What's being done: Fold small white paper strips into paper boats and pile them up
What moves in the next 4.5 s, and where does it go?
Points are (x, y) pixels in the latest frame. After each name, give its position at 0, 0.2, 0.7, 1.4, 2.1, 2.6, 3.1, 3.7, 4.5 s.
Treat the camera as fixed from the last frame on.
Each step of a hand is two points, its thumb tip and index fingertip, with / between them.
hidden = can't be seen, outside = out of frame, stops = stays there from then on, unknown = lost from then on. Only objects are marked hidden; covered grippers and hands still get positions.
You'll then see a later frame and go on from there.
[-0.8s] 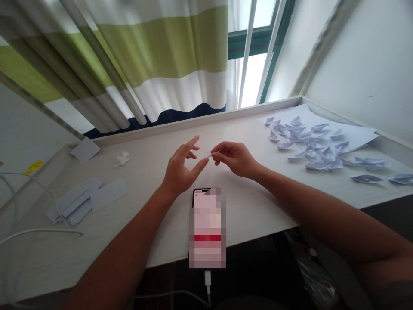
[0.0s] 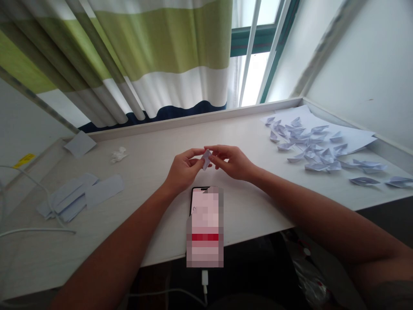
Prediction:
folded white paper boat: (206, 158) (205, 159) (206, 154) (207, 158) (212, 165) (215, 166) (208, 159) (205, 154) (205, 155)
left hand: (212, 159)/(210, 152) (209, 157)/(207, 153) (209, 159)/(203, 150) (211, 160)/(204, 149) (222, 169)/(218, 173) (223, 169)/(219, 176) (217, 161)/(213, 164) (210, 156)/(210, 158) (213, 163)/(207, 152)
right hand: (208, 158)/(200, 153) (208, 157)/(199, 154) (205, 157)/(205, 148) (205, 159)/(207, 157) (207, 157)/(215, 165) (208, 157)/(217, 165) (206, 159)/(212, 160) (207, 158)/(205, 149) (208, 159)/(206, 157)

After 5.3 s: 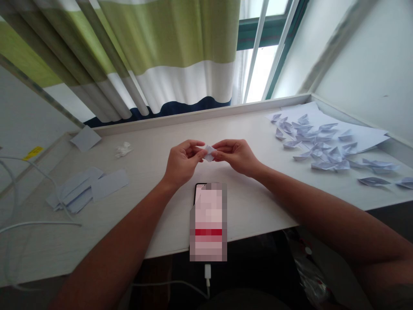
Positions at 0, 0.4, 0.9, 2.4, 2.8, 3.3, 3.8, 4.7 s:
left hand: (213, 151)/(206, 146) (216, 156)/(211, 147) (218, 156)/(209, 153) (216, 153)/(212, 154) (214, 151)/(214, 156) (214, 151)/(212, 156) (216, 154)/(215, 149) (215, 156)/(208, 154)

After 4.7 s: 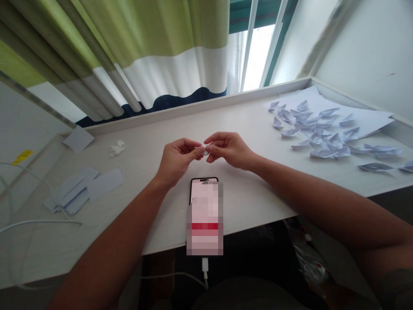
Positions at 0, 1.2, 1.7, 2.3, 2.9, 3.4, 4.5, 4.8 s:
folded white paper boat: (205, 151) (206, 141) (204, 146) (205, 147) (204, 150) (203, 142) stops
left hand: (208, 149)/(201, 148) (210, 152)/(204, 142) (206, 144)/(203, 141) (211, 146)/(204, 139) (208, 144)/(206, 146) (199, 135)/(198, 140) (208, 148)/(206, 146) (205, 148)/(203, 148)
right hand: (204, 149)/(206, 147) (202, 148)/(210, 145) (205, 144)/(206, 147) (201, 146)/(206, 149) (200, 148)/(206, 151) (207, 132)/(211, 138) (208, 139)/(207, 141) (206, 141)/(207, 143)

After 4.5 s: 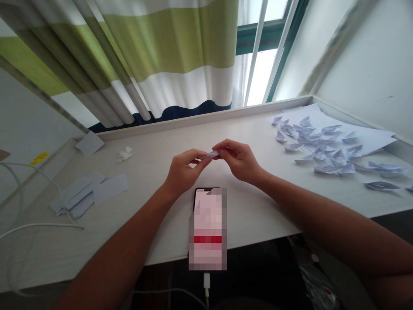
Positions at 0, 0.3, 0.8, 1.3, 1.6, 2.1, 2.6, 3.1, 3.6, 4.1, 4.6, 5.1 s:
folded white paper boat: (212, 155) (210, 154) (211, 155) (210, 152) (216, 151) (216, 147) (212, 153) (213, 156) (217, 154) (235, 145) (284, 118) (281, 120)
left hand: (214, 159)/(212, 157) (212, 158)/(209, 158) (215, 159)/(207, 149) (215, 159)/(208, 148) (213, 155)/(212, 155) (215, 157)/(217, 153) (214, 158)/(215, 157) (215, 159)/(215, 156) (219, 158)/(214, 153) (236, 148)/(231, 145) (280, 126)/(275, 127) (265, 128)/(261, 126)
right hand: (214, 151)/(213, 152) (213, 153)/(213, 154) (211, 158)/(218, 157) (212, 154)/(213, 157) (211, 154)/(215, 157) (212, 150)/(210, 155) (211, 154)/(208, 161) (213, 154)/(210, 158) (212, 156)/(212, 152) (229, 149)/(228, 147) (280, 125)/(281, 125) (278, 122)/(279, 121)

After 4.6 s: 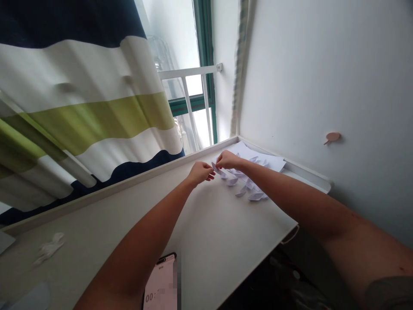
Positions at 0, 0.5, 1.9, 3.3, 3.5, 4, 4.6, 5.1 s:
white paper strip: (29, 297) (29, 297) (134, 218) (168, 210) (164, 209) (167, 213) (163, 208) (160, 207)
left hand: (217, 170)/(214, 172) (208, 173)/(204, 172) (116, 226)/(121, 223) (157, 216)/(156, 204) (157, 215)/(156, 219) (159, 216)/(155, 224) (157, 215)/(159, 221) (152, 214)/(155, 218)
right hand: (218, 168)/(217, 169) (218, 164)/(218, 163) (105, 223)/(120, 227) (156, 215)/(164, 214) (155, 213)/(164, 213) (154, 212)/(162, 214) (154, 212)/(164, 217) (151, 223)/(167, 222)

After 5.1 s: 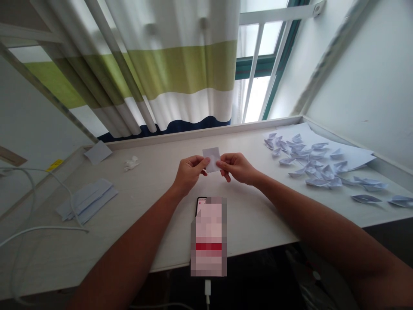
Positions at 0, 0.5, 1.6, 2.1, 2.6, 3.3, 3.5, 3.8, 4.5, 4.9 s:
white paper strip: (212, 159) (216, 164) (216, 171) (216, 169) (208, 164) (209, 162) (206, 166) (206, 166) (214, 164) (217, 165)
left hand: (214, 158)/(211, 164) (211, 162)/(212, 161) (220, 168)/(214, 169) (222, 167)/(213, 169) (212, 159)/(207, 161) (212, 159)/(209, 160) (211, 160)/(208, 163) (212, 161)/(208, 164) (215, 160)/(214, 163) (219, 164)/(221, 163)
right hand: (214, 164)/(221, 171) (219, 159)/(217, 160) (213, 165)/(215, 170) (214, 161)/(220, 170) (214, 167)/(211, 164) (213, 168)/(210, 161) (212, 170)/(211, 165) (212, 172)/(212, 167) (213, 164)/(215, 162) (215, 162)/(218, 162)

